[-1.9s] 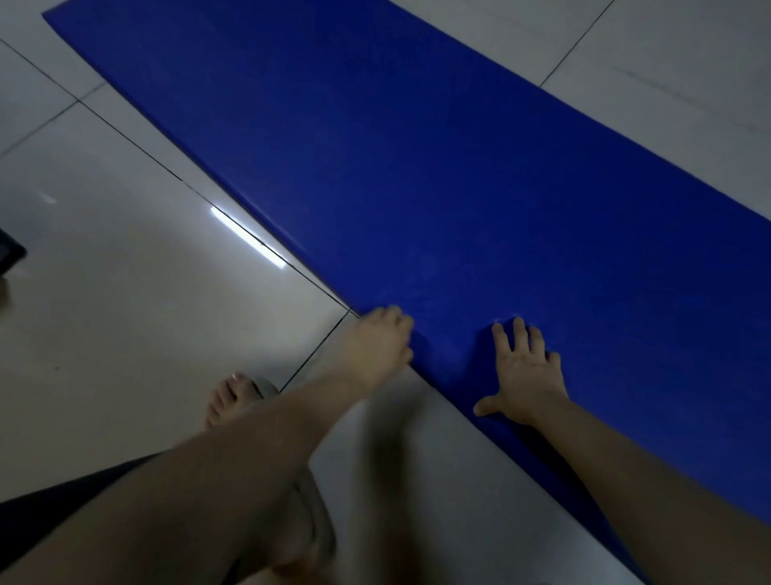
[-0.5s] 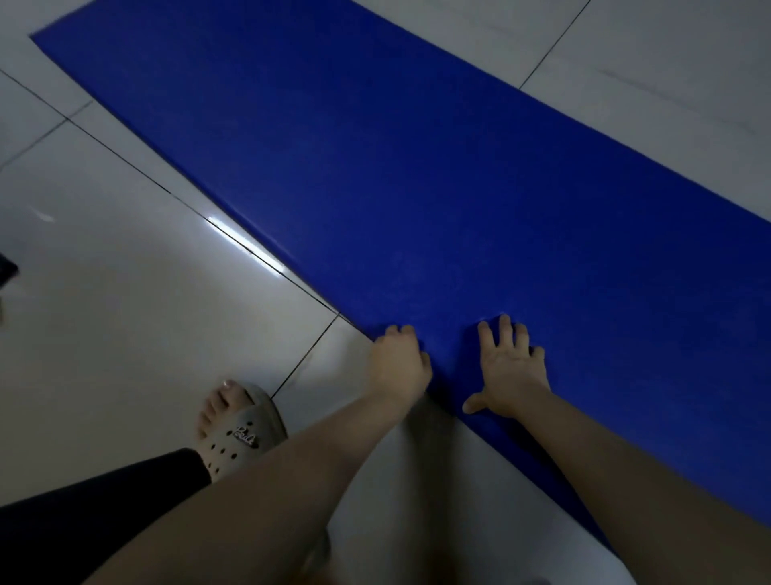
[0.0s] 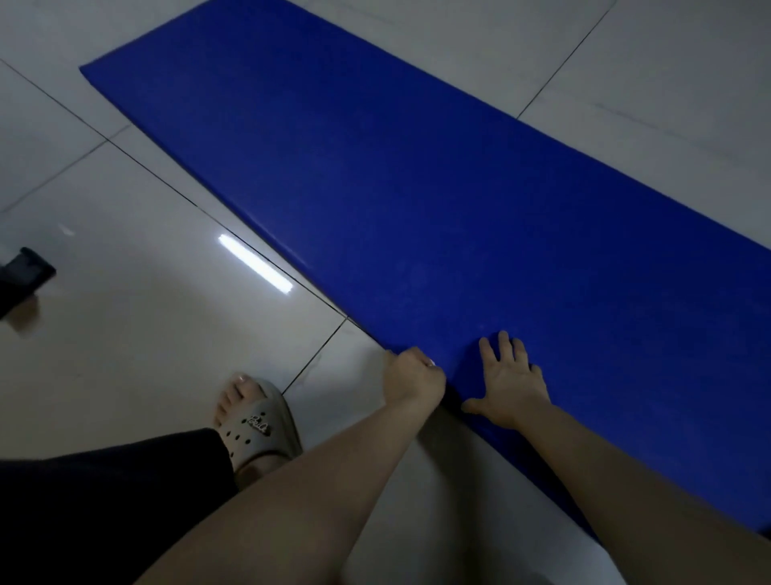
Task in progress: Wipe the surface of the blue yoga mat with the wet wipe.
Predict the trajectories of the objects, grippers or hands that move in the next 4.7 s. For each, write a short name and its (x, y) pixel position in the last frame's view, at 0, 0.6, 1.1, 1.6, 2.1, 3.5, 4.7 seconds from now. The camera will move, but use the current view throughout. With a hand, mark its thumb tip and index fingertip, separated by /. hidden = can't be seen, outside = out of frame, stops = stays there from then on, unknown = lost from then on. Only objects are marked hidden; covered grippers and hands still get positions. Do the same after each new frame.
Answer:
blue yoga mat: (443, 239) (435, 213) (378, 188) (392, 188) stops
white wet wipe: (430, 363) (433, 335) (321, 270) (353, 310) (363, 298) (419, 363) (392, 327)
left hand: (430, 365)/(431, 366) (432, 331)/(433, 330) (324, 269)/(323, 264) (351, 307)/(352, 312) (362, 298)/(360, 301) (419, 363)/(417, 357) (386, 324)/(386, 325)
right hand: (459, 405)/(485, 333) (536, 439)/(542, 369) (425, 389)/(453, 323) (461, 411)/(494, 339) (460, 412)/(501, 354) (458, 411)/(502, 352) (466, 403)/(493, 342)

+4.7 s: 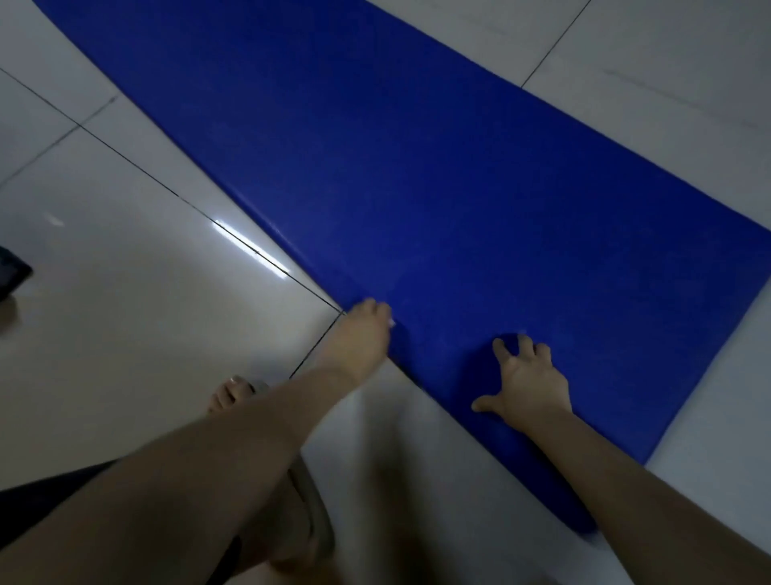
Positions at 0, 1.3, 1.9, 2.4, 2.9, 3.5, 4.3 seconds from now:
blue yoga mat: (388, 169) (341, 139) (355, 138) (355, 135) (356, 137) (353, 130) (357, 120)
white wet wipe: (390, 322) (404, 376) (468, 420) (375, 327) (402, 362) (438, 408) (397, 362)
left hand: (384, 320)/(384, 320) (402, 371)/(399, 376) (462, 424)/(464, 423) (372, 328)/(368, 330) (497, 465)/(495, 441) (442, 412)/(438, 406) (398, 363)/(391, 358)
right hand: (469, 401)/(497, 336) (493, 400)/(532, 397) (494, 402)/(526, 401) (493, 400)/(525, 397) stops

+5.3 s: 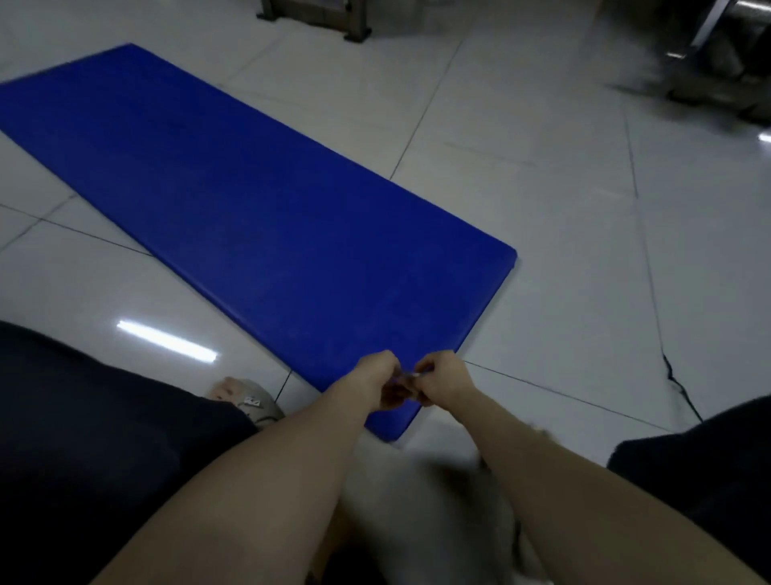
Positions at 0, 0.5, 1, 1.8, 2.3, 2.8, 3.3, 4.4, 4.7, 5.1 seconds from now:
white wet wipe: (410, 379) (390, 413) (436, 370) (396, 416) (443, 356) (458, 339) hidden (474, 310) (468, 313) (460, 317)
left hand: (396, 375)/(404, 378) (379, 406)/(355, 373) (377, 405)/(352, 370) (375, 406)/(350, 369) (375, 407)/(350, 371) (376, 408)/(350, 371) (385, 392)/(357, 370) (422, 366)/(404, 331) stops
right hand: (404, 378)/(415, 381) (391, 409)/(392, 413) (438, 368)/(438, 368) (396, 414)/(392, 412) (450, 356)/(446, 360) (462, 334)/(462, 340) (413, 410)/(408, 401) (480, 308)/(480, 312) (433, 384)/(433, 374) (464, 317)/(472, 312)

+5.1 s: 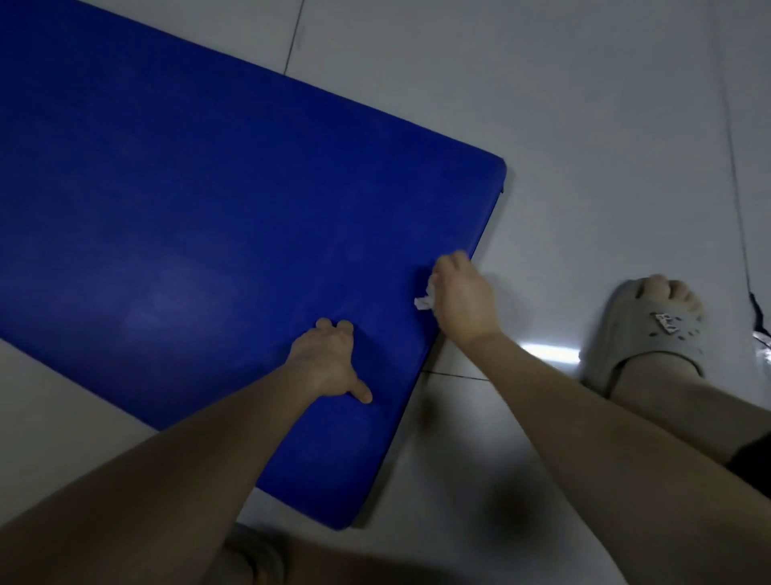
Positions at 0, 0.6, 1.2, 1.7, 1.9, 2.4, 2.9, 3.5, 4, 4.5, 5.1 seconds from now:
white wet wipe: (425, 298) (386, 374) (424, 299) (458, 256) (425, 313) (453, 238) (446, 266) (434, 300) (495, 160) (472, 218) (440, 256)
left hand: (374, 402)/(347, 339) (374, 400)/(346, 335) (373, 402)/(346, 339) (374, 402)/(347, 340) (374, 402)/(348, 338) (383, 322)/(360, 272) (372, 320)/(360, 217) stops
right hand: (433, 294)/(442, 287) (395, 380)/(391, 379) (434, 305)/(432, 302) (463, 252)/(466, 258) (435, 321)/(431, 322) (455, 231)/(461, 235) (450, 262)/(450, 271) (435, 298)/(433, 307) (502, 163)/(502, 165) (480, 220)/(478, 223) (453, 261)/(451, 260)

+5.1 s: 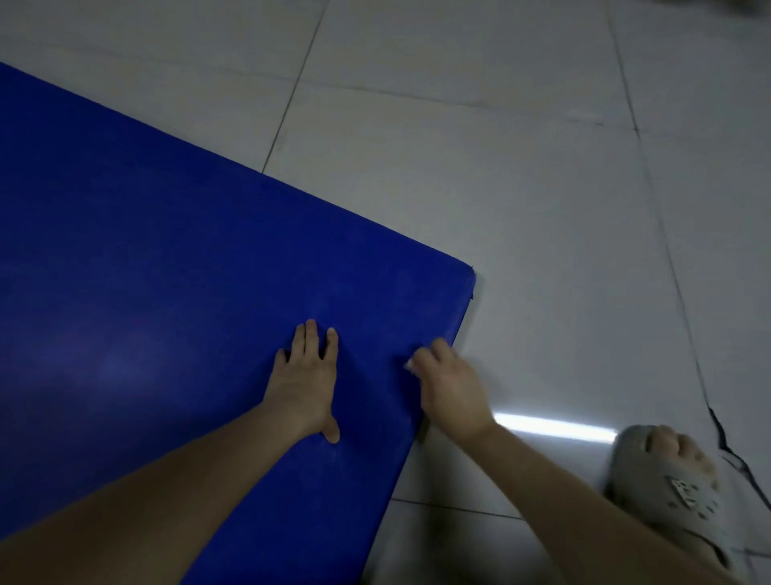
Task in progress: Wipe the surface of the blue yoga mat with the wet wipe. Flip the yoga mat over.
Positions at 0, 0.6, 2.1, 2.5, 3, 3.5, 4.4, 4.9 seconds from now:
blue yoga mat: (114, 299) (114, 299) (93, 284) (14, 273) outside hidden hidden hidden
white wet wipe: (411, 364) (404, 391) hidden hidden hidden hidden hidden hidden
left hand: (339, 434)/(331, 322) (335, 437)/(328, 323) (337, 434)/(329, 322) (344, 436)/(321, 325) (434, 415)/(253, 266) unknown
right hand: (424, 371)/(422, 370) (414, 402)/(405, 400) (433, 266)/(466, 270) (415, 241)/(445, 255) outside unknown

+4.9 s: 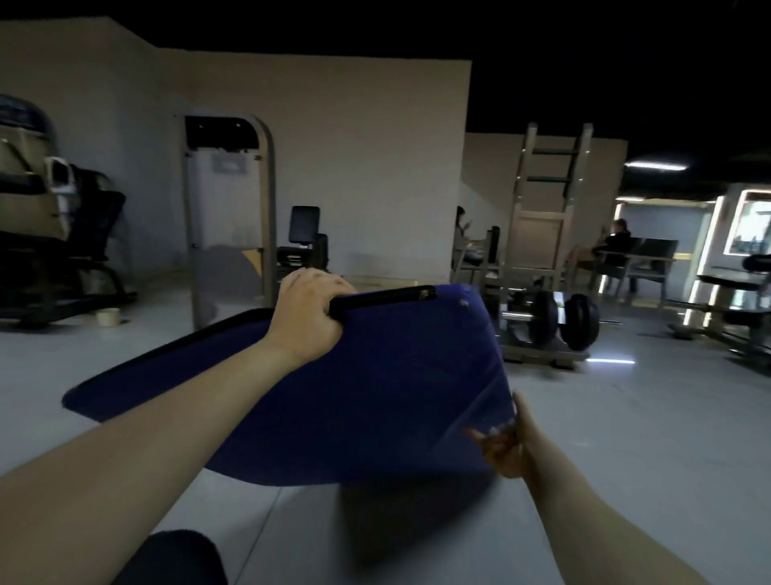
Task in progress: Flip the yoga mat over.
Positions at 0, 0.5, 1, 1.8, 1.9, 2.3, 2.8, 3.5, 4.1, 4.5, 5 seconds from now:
blue yoga mat: (325, 410) (306, 416) (460, 440) (575, 449) (574, 436) (554, 447) (531, 507) (481, 516) (470, 534) (483, 548) (480, 546)
white wet wipe: (499, 431) hidden hidden hidden hidden hidden (466, 559) (265, 539) outside outside outside
left hand: (335, 317)/(359, 308) (263, 327)/(288, 314) (414, 341)/(426, 328) (484, 286)/(495, 257) (508, 256)/(517, 228) (404, 272)/(415, 282) (324, 446)/(324, 442) (277, 539)/(276, 544) outside outside outside
right hand: (511, 383)/(485, 407) (469, 361)/(459, 363) (664, 399)/(660, 398) outside outside (568, 447)/(586, 461) (457, 525)/(464, 552) (268, 541)/(267, 544) outside outside outside

